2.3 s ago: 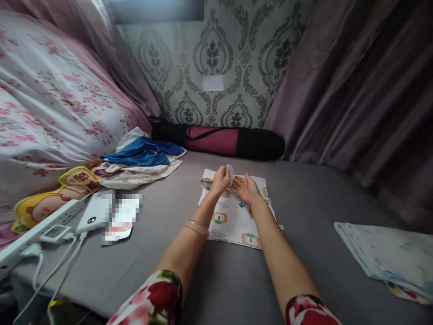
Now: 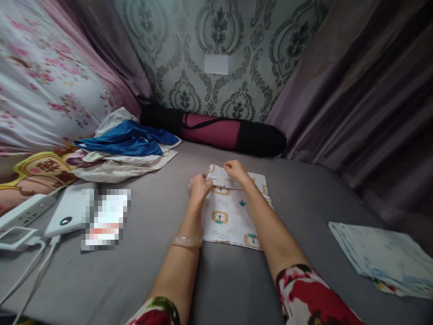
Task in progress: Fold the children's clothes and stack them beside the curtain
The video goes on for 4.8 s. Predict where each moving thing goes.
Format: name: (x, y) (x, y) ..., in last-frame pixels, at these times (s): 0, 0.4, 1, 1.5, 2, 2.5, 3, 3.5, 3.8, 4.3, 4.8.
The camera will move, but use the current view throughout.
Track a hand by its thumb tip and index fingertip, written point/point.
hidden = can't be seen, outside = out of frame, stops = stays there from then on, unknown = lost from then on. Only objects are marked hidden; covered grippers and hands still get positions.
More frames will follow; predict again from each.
left hand: (208, 180)/(206, 178) (209, 182)/(205, 183) (206, 183)/(202, 181) (212, 183)/(217, 171) (214, 182)/(216, 174) unknown
right hand: (225, 167)/(221, 168) (210, 165)/(211, 167) (209, 164)/(210, 164) (219, 172)/(217, 165) (219, 181)/(220, 171) (241, 183)/(243, 174) (254, 180)/(258, 174) (251, 180)/(255, 174) (242, 182)/(244, 174) (230, 180)/(233, 172) (217, 177)/(220, 169)

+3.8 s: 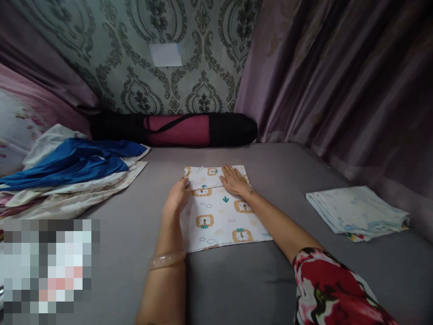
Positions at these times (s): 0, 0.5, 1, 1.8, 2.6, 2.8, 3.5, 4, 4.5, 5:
right hand: (221, 177)/(223, 168) (209, 179)/(211, 170) (195, 179)/(198, 170) (177, 179)/(181, 169) (196, 175)/(198, 167) (218, 174)/(221, 165) (226, 204)/(224, 189) (242, 244)/(232, 224) (276, 244)/(264, 237) (273, 237)/(264, 235)

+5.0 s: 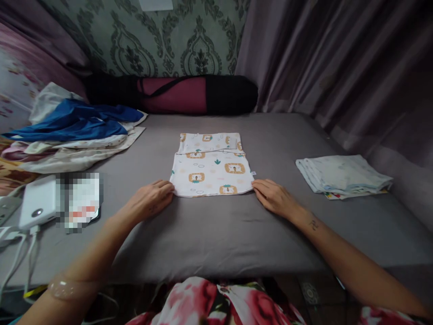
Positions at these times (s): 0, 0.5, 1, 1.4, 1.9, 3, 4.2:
white lion-print baby shirt: (212, 164) (212, 164) (212, 165) (212, 177) (212, 163) (212, 156) (210, 156)
left hand: (172, 194)/(174, 194) (171, 192)/(183, 186) (167, 193)/(180, 186) (163, 209)/(178, 202) (176, 160)/(177, 162) (180, 145)/(180, 146) (206, 154)/(203, 145)
right hand: (257, 191)/(249, 191) (255, 190)/(248, 190) (266, 189)/(252, 187) (270, 203)/(255, 203) (252, 158)/(248, 157) (244, 144)/(241, 140) (209, 156)/(208, 146)

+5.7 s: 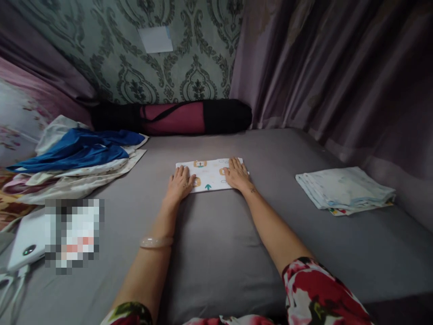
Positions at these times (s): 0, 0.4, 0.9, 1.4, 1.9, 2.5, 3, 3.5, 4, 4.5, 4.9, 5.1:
left hand: (194, 175)/(188, 168) (192, 176)/(189, 170) (190, 175)/(189, 169) (184, 175)/(186, 167) (176, 173)/(180, 165) (168, 172)/(172, 165) (166, 170)/(171, 164) (192, 173)/(194, 166) (197, 175)/(199, 171) (206, 170)/(206, 161) (206, 170)/(205, 162) (206, 171)/(203, 163)
right hand: (225, 169)/(230, 160) (223, 167)/(226, 158) (217, 170)/(220, 161) (203, 173)/(206, 163) unknown

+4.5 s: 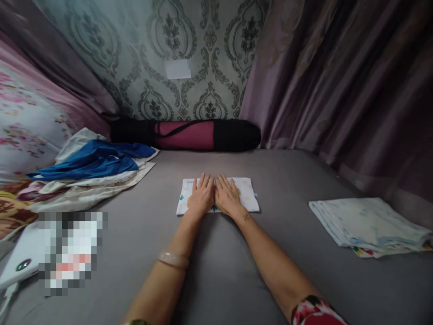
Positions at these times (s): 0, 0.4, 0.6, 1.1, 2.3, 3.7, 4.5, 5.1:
left hand: (212, 189)/(213, 180) (212, 189)/(211, 180) (212, 190)/(209, 181) (207, 189)/(203, 180) (193, 186)/(188, 180) (213, 190)/(211, 180) (203, 187)/(197, 180) (196, 183)/(198, 182)
right hand: (216, 190)/(215, 179) (217, 190)/(217, 180) (219, 189)/(221, 179) (222, 189)/(226, 179) (236, 185)/(242, 177) (220, 189)/(221, 180) (228, 186)/(233, 177) (229, 182)/(231, 181)

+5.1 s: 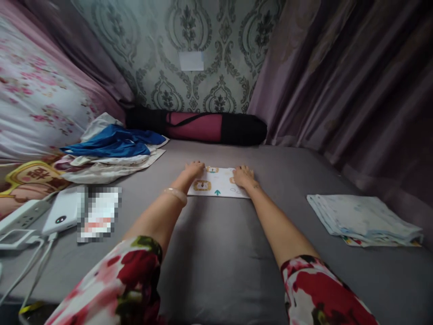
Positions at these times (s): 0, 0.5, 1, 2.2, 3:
right hand: (233, 172)/(235, 172) (237, 172)/(235, 171) (246, 172)/(244, 169) (253, 196)/(241, 194) (223, 181)/(223, 172)

